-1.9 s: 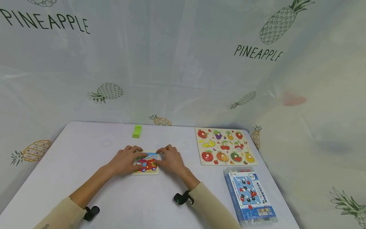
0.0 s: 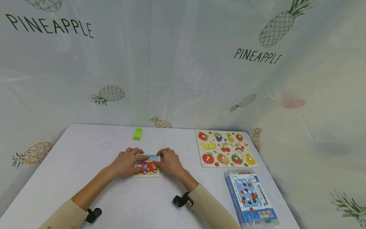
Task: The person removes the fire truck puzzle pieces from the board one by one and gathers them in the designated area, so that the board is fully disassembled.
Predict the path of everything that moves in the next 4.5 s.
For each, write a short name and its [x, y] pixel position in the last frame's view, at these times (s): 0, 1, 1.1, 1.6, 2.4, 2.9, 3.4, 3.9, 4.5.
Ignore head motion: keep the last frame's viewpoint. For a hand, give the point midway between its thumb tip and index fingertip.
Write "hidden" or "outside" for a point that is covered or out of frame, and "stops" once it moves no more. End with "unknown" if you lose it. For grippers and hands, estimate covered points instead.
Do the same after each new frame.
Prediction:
blue jigsaw piece with white ladder and red tab: [154, 158] [154, 158] [154, 158] [154, 158] [154, 158] [155, 158] [156, 157] [155, 157] [164, 155]
right hand: [156, 161] [155, 161] [156, 162] [155, 162] [155, 162] [155, 161] [155, 159] [156, 158] [166, 154]

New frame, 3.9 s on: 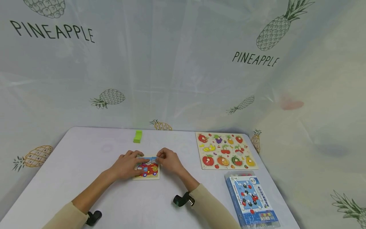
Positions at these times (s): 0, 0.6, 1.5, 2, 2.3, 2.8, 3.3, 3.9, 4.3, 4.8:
blue jigsaw piece with white ladder and red tab: [156, 160] [165, 157] [181, 157] stops
right hand: [156, 160] [166, 156] [182, 157] [183, 158] [183, 158] [183, 159] [183, 159] [183, 159] [181, 158] [161, 162]

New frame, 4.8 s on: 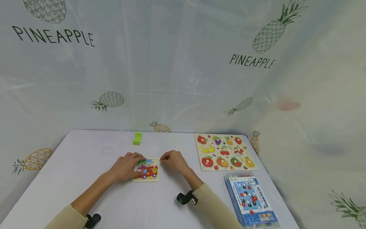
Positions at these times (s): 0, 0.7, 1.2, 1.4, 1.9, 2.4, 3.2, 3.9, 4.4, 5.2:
blue jigsaw piece with green tab and ladder section: [149, 162] [149, 162] [149, 162] [148, 162] [148, 161] [148, 161] [151, 160] [164, 156] [170, 158] [172, 159]
right hand: [161, 163] [150, 167] [149, 167] [149, 167] [150, 166] [151, 164] [154, 159] [167, 155] [173, 157] [174, 158]

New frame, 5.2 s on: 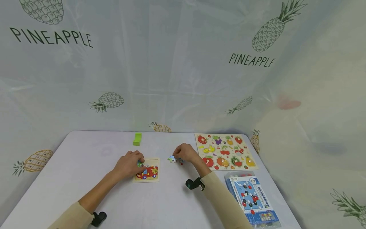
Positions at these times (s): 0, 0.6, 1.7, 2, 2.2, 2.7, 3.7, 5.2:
right hand: [174, 158] [175, 159] [175, 160] [176, 160] [175, 160] [175, 159] [175, 159] [147, 166]

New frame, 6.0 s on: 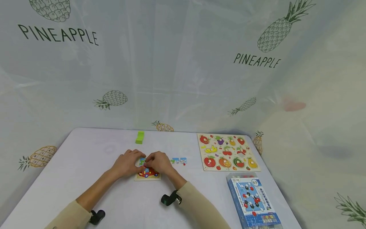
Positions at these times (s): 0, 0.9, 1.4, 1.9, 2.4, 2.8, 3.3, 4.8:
blue jigsaw piece with green tree: [142, 162] [142, 161] [142, 161] [144, 160] [161, 156] [167, 160] stops
right hand: [144, 165] [144, 164] [144, 164] [145, 163] [163, 160] [169, 163] stops

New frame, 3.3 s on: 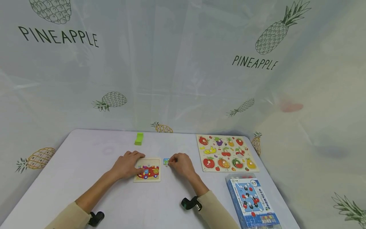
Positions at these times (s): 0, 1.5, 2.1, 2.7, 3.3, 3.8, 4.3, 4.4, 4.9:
right hand: [169, 165] [169, 164] [169, 164] [169, 164] [163, 165] [155, 172] stops

